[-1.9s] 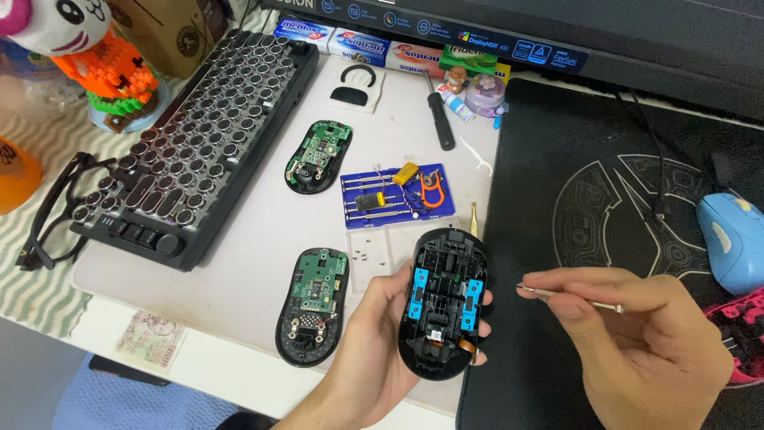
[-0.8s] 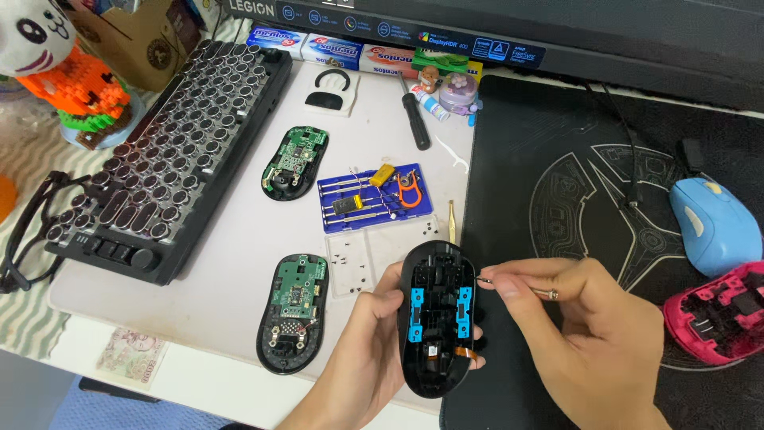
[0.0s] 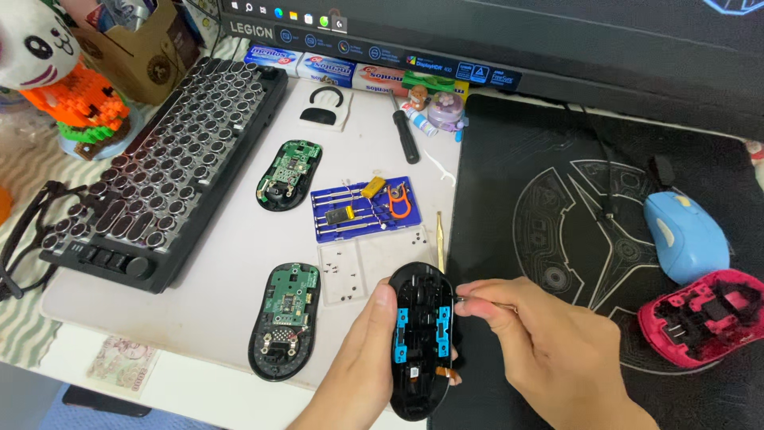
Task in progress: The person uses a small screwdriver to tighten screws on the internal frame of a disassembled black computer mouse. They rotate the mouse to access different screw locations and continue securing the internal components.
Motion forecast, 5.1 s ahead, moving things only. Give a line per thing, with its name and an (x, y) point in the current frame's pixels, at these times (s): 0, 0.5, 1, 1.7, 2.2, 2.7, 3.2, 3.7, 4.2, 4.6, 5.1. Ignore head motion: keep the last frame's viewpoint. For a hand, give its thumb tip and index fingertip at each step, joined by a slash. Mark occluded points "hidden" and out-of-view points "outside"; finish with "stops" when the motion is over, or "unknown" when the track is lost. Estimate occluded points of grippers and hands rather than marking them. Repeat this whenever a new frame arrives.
black mouse shell with blue inner parts: (420, 340) (413, 331) (399, 325) (408, 247) (363, 258) (355, 300) (423, 328) (416, 327) (418, 318) (409, 312) (399, 290)
small silver precision screwdriver: (487, 303) (456, 287) (432, 277) (463, 254) (458, 264) (508, 252) (466, 286) (431, 285) (435, 276) (436, 267) (451, 296)
left hand: (383, 285)/(440, 298) (370, 273)/(434, 289) (351, 268)/(423, 283) (447, 246)/(419, 241) (339, 194)/(390, 215) (317, 243)/(386, 252) (386, 265)/(452, 278) (384, 264)/(442, 260) (379, 263)/(431, 259) (367, 264)/(394, 258) (369, 279)/(372, 227)
right hand: (483, 301)/(465, 296) (471, 298)/(449, 280) (447, 280)/(416, 257) (458, 255)/(455, 256) (460, 270)/(441, 263) (488, 261)/(483, 252) (450, 283)/(438, 284) (418, 287)/(407, 281) (424, 278)/(426, 280) (423, 278)/(441, 299) (426, 287)/(416, 326)

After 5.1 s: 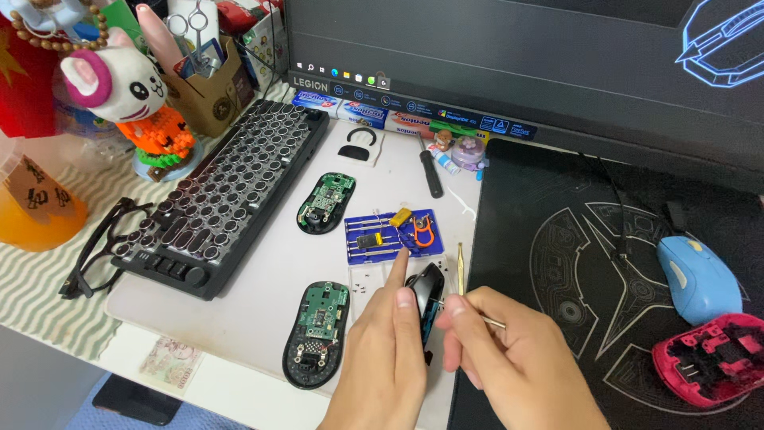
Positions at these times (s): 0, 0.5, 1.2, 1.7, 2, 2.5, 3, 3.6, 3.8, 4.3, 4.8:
black mouse shell with blue inner parts: (427, 305) (435, 319) (441, 258) (453, 270) (442, 265) (409, 313) (405, 312) stops
small silver precision screwdriver: (474, 314) (452, 321) (483, 277) (500, 295) (505, 300) (533, 294) (502, 280) (459, 284) (455, 287) (443, 299) (447, 300)
left hand: (403, 292)/(404, 249) (414, 307)/(413, 264) (426, 254)/(414, 220) (456, 277)/(456, 239) (457, 291)/(465, 238) (373, 268)/(439, 269) (364, 264)/(436, 270) (365, 268)/(427, 260) stops
right hand: (452, 304)/(440, 340) (465, 334)/(452, 326) (464, 275)/(461, 274) (491, 302)/(476, 293) (494, 304)/(479, 289) (505, 297)/(499, 288) (499, 277)/(480, 282) (457, 293)/(454, 218) (450, 298)/(442, 277) (435, 302)/(438, 295) (433, 299)/(443, 295)

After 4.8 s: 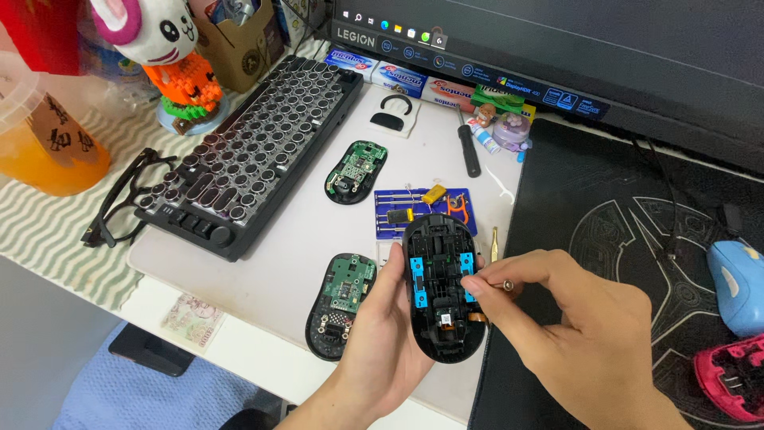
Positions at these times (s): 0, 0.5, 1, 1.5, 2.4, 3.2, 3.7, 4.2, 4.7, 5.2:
black mouse shell with blue inner parts: (443, 288) (442, 286) (440, 285) (440, 283) (441, 279) (461, 237) (487, 221) (511, 232) (396, 216) (374, 245)
small silver precision screwdriver: (493, 284) (493, 285) (492, 285) (493, 282) (458, 290) (471, 242) (482, 242) (517, 261) (503, 260) (509, 256)
left hand: (398, 245)/(468, 242) (397, 245)/(466, 240) (395, 245)/(460, 234) (395, 247)/(464, 237) (403, 268)/(432, 227) (447, 192)/(451, 186) (479, 192)/(484, 222) (519, 245)/(512, 207) (359, 179)/(416, 192) (330, 208)/(396, 202)
right hand: (477, 282)/(489, 279) (480, 281)/(489, 276) (480, 281)/(487, 279) (481, 280)/(490, 273) (472, 287)/(472, 306) (481, 255)/(476, 251) (489, 243)/(494, 255) (501, 256)/(501, 267) (502, 265)/(494, 264) (505, 262)/(493, 266)

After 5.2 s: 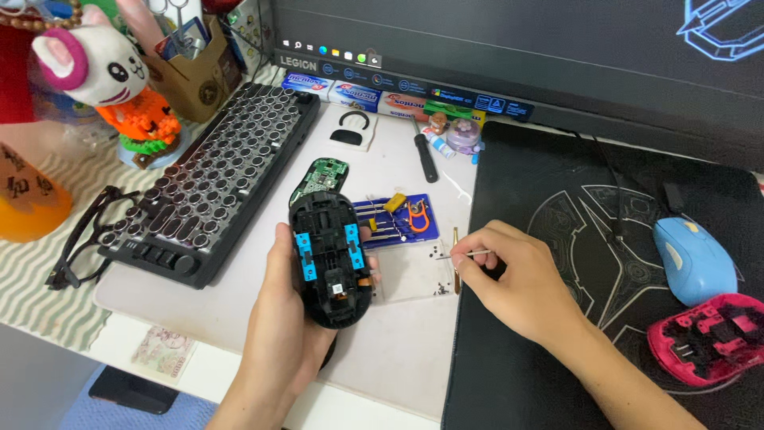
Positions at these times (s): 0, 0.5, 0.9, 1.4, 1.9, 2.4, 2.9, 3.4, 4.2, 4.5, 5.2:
black mouse shell with blue inner parts: (331, 258) (343, 262) (361, 270) (391, 286) (387, 287) (380, 276) (399, 288) (403, 266) (412, 262) (411, 260) (420, 242)
small silver precision screwdriver: (466, 254) (463, 251) (465, 245) (394, 295) hidden hidden hidden (414, 270) (424, 257) (424, 259) (434, 241)
left hand: (283, 227)/(349, 215) (297, 229)/(359, 218) (316, 235)/(386, 228) (345, 248)/(409, 235) (351, 251)/(406, 234) (336, 255)/(395, 222) (356, 225)/(435, 257) (371, 208)/(427, 255) (386, 204)/(449, 224) (385, 202)/(442, 233) (401, 182)/(448, 211)
right hand: (462, 260)/(452, 265) (463, 257)/(452, 261) (458, 251)/(451, 246) (408, 305)/(401, 286) (391, 303)/(391, 295) (398, 295)/(400, 299) (425, 299)/(414, 301) (426, 279)/(426, 267) (435, 258)/(436, 241) (432, 266)/(433, 251) (442, 237)/(436, 218)

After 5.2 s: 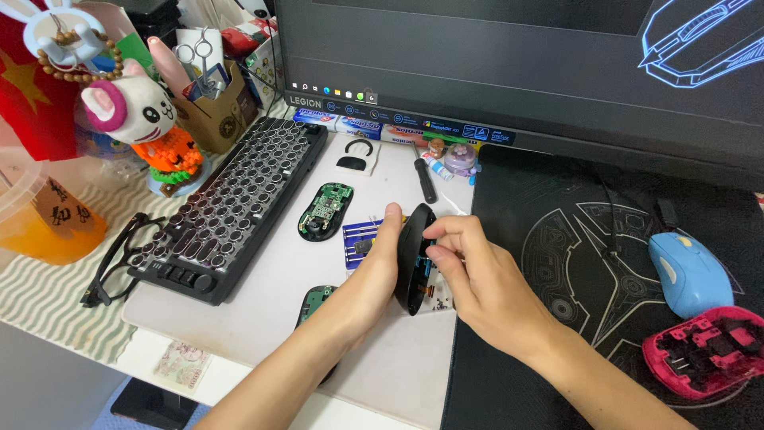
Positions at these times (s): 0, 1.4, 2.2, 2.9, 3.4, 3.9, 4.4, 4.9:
black mouse shell with blue inner parts: (415, 259) (365, 281) (368, 299) (370, 295) (371, 293) (384, 302) (386, 310) (368, 289)
small silver precision screwdriver: (430, 258) (499, 253) (412, 305) (400, 312) (405, 305) hidden hidden hidden
left hand: (396, 205)/(441, 230) (333, 263)/(392, 245) (333, 280)/(388, 257) (334, 280)/(390, 256) (336, 280)/(388, 256) (351, 283)/(398, 272) (361, 281)/(402, 286) (335, 271)/(380, 253)
right hand: (437, 254)/(431, 237) (487, 259)/(472, 250) (404, 308)/(403, 296) (394, 313)/(397, 316) (400, 309)/(400, 307) (401, 326)/(404, 325) (407, 348)/(408, 355) (402, 321)/(435, 321)

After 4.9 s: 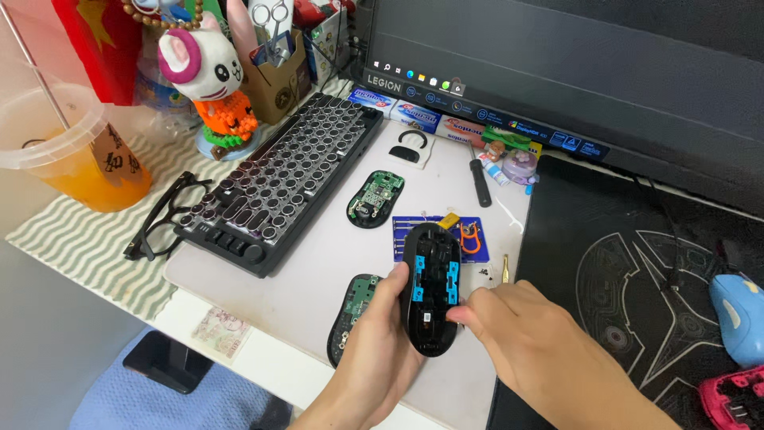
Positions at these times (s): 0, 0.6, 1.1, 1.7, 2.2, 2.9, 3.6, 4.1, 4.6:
black mouse shell with blue inner parts: (431, 289) (474, 244) (497, 237) (524, 249) (472, 230) (490, 243) stops
small silver precision screwdriver: hidden (501, 264) (509, 263) (528, 276) (542, 274) (518, 277) (517, 279) (518, 279) (509, 274)
left hand: (402, 265)/(445, 253) (464, 217)/(471, 216) (495, 213)/(491, 211) (527, 260)/(519, 229) (453, 205)/(494, 231) (467, 220)/(504, 228) (472, 222)/(508, 229) (469, 222)/(502, 223) (470, 221)/(498, 225)
right hand: (458, 327)/(496, 332) (494, 272)/(484, 274) (499, 266)/(505, 273) (519, 281)/(536, 294) (531, 276)/(522, 269) (517, 278)/(517, 280) (513, 281)/(516, 285) (512, 280)/(515, 282) (514, 279)/(509, 276)

